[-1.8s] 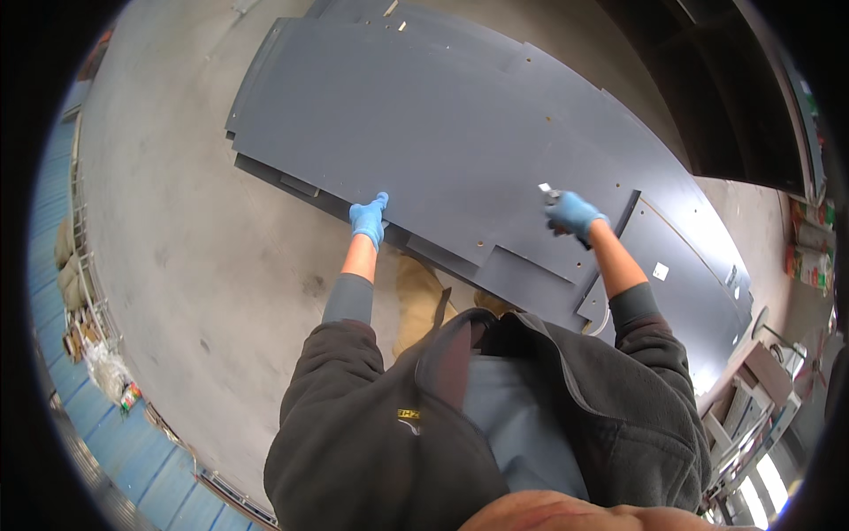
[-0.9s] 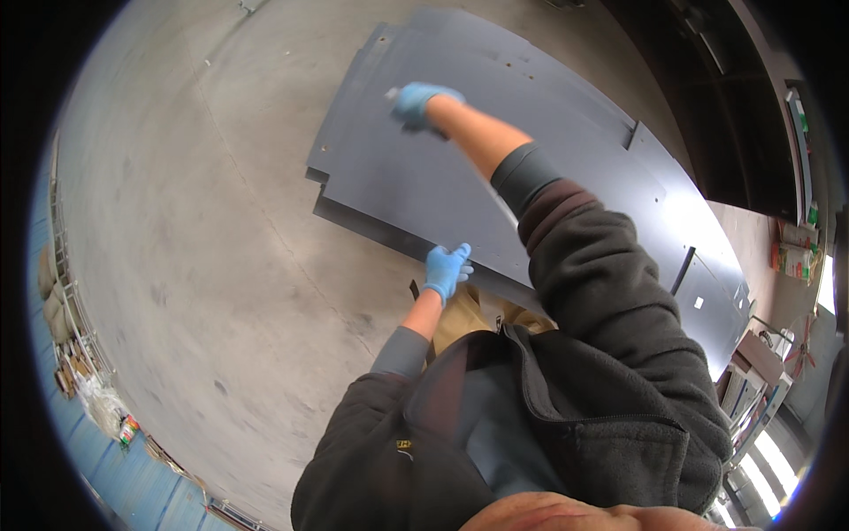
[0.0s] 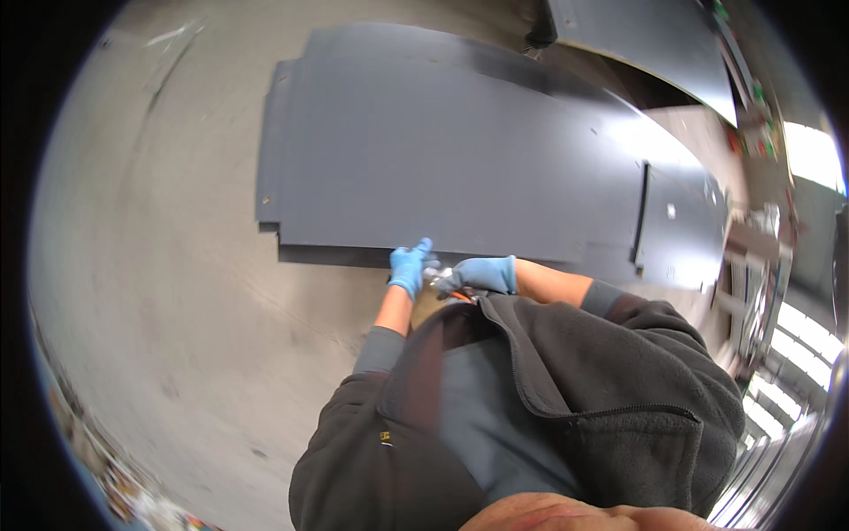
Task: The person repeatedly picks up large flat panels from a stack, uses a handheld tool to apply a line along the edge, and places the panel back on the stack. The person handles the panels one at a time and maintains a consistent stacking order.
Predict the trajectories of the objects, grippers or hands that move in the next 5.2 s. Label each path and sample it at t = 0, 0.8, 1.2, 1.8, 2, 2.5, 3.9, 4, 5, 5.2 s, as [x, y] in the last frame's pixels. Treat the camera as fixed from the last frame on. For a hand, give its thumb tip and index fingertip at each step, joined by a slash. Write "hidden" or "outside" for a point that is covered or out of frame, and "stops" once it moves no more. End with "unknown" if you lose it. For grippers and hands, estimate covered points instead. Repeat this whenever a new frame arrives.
air blow gun with orange trigger and hose: [452, 284] [539, 315] [330, 129] [320, 90] [312, 174] [320, 184] [638, 356] [643, 390] [628, 182] [621, 189]
left hand: [426, 238]/[423, 248] [403, 226]/[408, 239] [348, 228]/[350, 238] [354, 232]/[353, 245] [355, 234]/[356, 246] [354, 232]/[354, 244] [343, 235]/[308, 229] [375, 235]/[334, 213] [598, 292]/[605, 273] [578, 251]/[588, 222]
right hand: [437, 282]/[443, 291] [531, 294]/[522, 307] [310, 133]/[326, 149] [298, 116]/[314, 118] [303, 169]/[325, 171] [312, 197]/[322, 192] [633, 351]/[634, 351] [634, 396]/[639, 391] [622, 173]/[626, 186] [614, 186]/[621, 198]

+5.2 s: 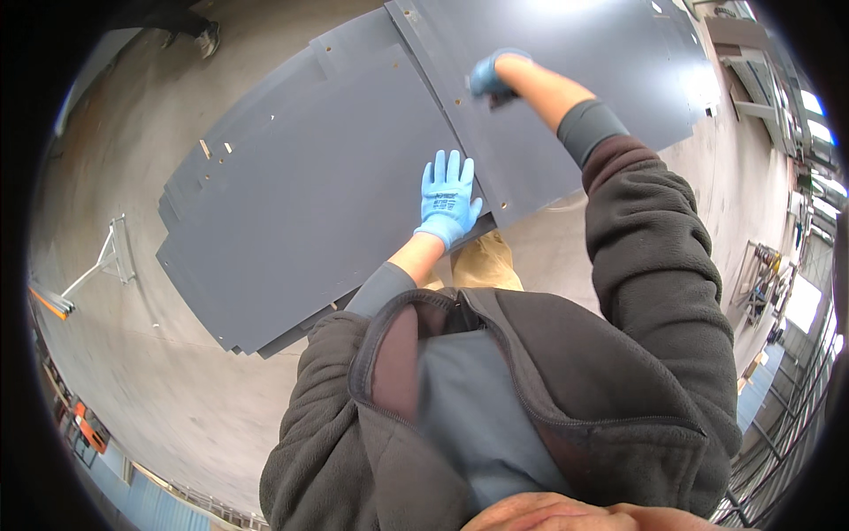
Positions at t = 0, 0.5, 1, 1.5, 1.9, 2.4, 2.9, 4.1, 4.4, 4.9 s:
air blow gun with orange trigger and hose: [484, 93] [440, 18] [437, 41] [474, 20] [542, 130] [451, 133] [486, 198] [205, 312] [207, 304] [230, 323]
left hand: [477, 202]/[468, 161] [491, 208]/[474, 161] [492, 207]/[475, 161] [492, 229]/[462, 205] [479, 224]/[432, 214] [413, 238]/[377, 264] [394, 262]/[356, 286] [307, 298]/[271, 301] stops
right hand: [471, 98]/[492, 104] [427, 14]/[444, 22] [435, 50]/[450, 49] [475, 36]/[472, 36] [540, 142]/[547, 141] [444, 164]/[454, 166] [483, 206]/[491, 196] [199, 316]/[203, 301] [196, 311]/[205, 297] [221, 326]/[231, 316]

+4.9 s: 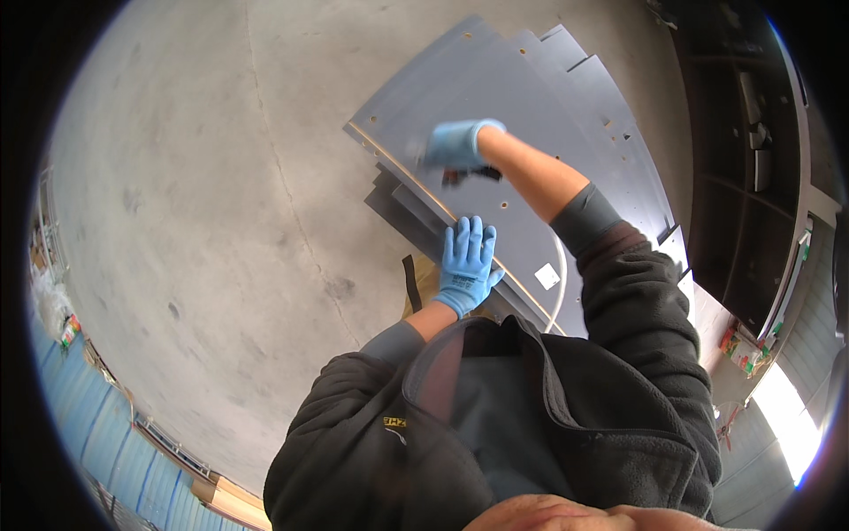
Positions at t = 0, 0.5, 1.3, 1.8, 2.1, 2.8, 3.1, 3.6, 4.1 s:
air blow gun with orange trigger and hose: [442, 162] [451, 186] [664, 248] [628, 165] [705, 284] [690, 263] [681, 272] [561, 226] [591, 367]
left hand: [501, 271]/[490, 229] [499, 271]/[489, 229] [486, 267]/[479, 222] [483, 265]/[476, 221] [482, 265]/[475, 220] [475, 259]/[473, 216] [477, 261]/[473, 217] [475, 256]/[469, 210] [538, 303]/[556, 270]
right hand: [434, 146]/[449, 160] [448, 167]/[460, 173] [661, 243]/[659, 237] [625, 171]/[619, 163] [683, 265]/[685, 258] [675, 248]/[676, 242] [663, 267]/[663, 261] [567, 242]/[560, 232] [590, 376]/[585, 372]

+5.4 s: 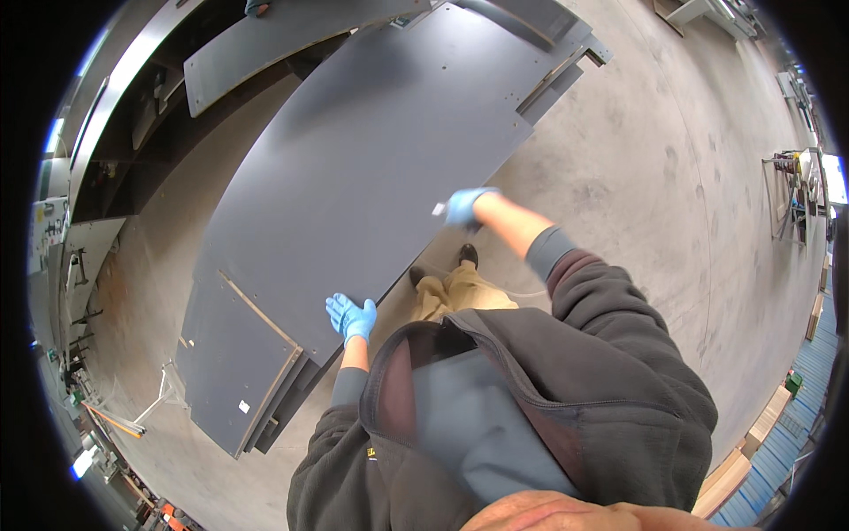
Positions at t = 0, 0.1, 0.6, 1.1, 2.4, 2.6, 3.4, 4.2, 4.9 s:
air blow gun with orange trigger and hose: [455, 214] [440, 250] [496, 155] [566, 79] [591, 40] [613, 41] [609, 33] [549, 40] [437, 28]
small gray rectangular panel: hidden hidden hidden [573, 11] [567, 22] [583, 19] [580, 11] [518, 32] [514, 29]
medium gray rectangular panel: hidden hidden [522, 22] [522, 22] [526, 19] [538, 11] [528, 12] [520, 4] [520, 4]
left hand: [369, 302]/[334, 294] [369, 299]/[334, 295] [400, 242]/[361, 229] [466, 184]/[425, 178] [553, 41]/[513, 28] [564, 33]/[531, 17] [557, 29]/[525, 18] [486, 78]/[450, 81] [513, 144]/[497, 194]
right hand: [461, 221]/[465, 219] [446, 246]/[452, 245] [498, 155]/[505, 162] [558, 91]/[561, 97] [581, 40]/[583, 44] [601, 41]/[603, 45] [598, 31]/[599, 35] [544, 43]/[547, 47] [441, 37]/[444, 38]

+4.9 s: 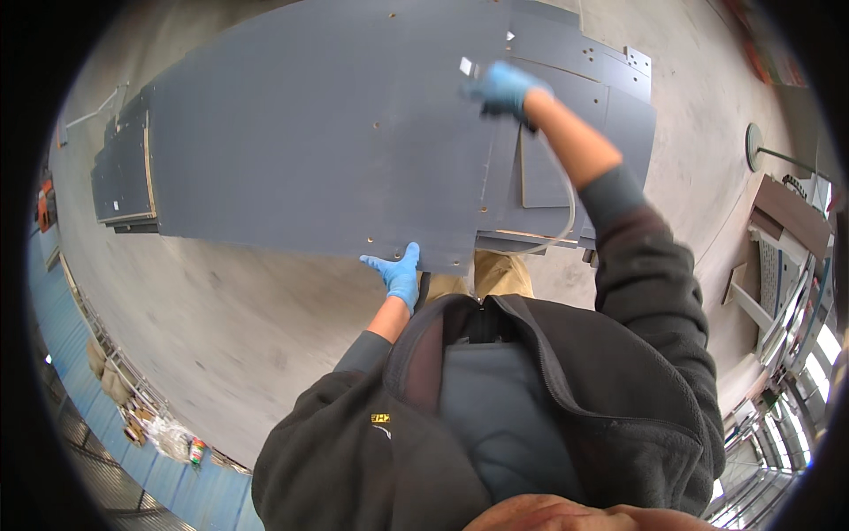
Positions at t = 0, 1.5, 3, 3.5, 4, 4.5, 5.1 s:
air blow gun with orange trigger and hose: [486, 84] [352, 111] [185, 113] [141, 166] [171, 191] [177, 181] [157, 185]
small gray rectangular panel: [548, 175] [548, 175] [548, 175] [548, 175] [548, 175] [327, 126] [323, 114]
left hand: [414, 243]/[363, 256] [388, 242]/[387, 245] [222, 220]/[230, 225] [202, 221]/[224, 226] [170, 210]/[196, 215] [181, 212]/[197, 209] [167, 202]/[181, 197]
right hand: [470, 99]/[481, 100] [359, 136]/[356, 136] [183, 115]/[189, 125] [139, 170]/[148, 167] [160, 200]/[174, 193] [316, 135]/[360, 111] [322, 113]/[354, 117]

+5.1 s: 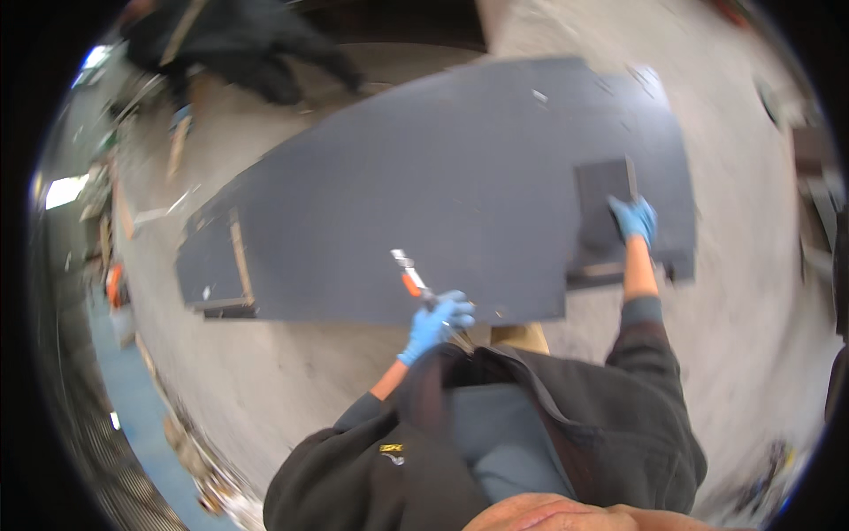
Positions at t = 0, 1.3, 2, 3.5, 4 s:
air blow gun with orange trigger and hose: [414, 279] [377, 303] [380, 346] [389, 349] [385, 342]
small gray rectangular panel: [605, 199] [461, 118] [341, 141] [393, 168] [393, 152]
left hand: [449, 300]/[459, 292] [405, 301]/[405, 291] [395, 344]/[401, 339] [399, 341]/[404, 335] [397, 335]/[405, 333]
right hand: [612, 199]/[633, 202] [473, 92]/[470, 82] [339, 117]/[339, 107] [368, 167]/[371, 148] [367, 157]/[367, 136]

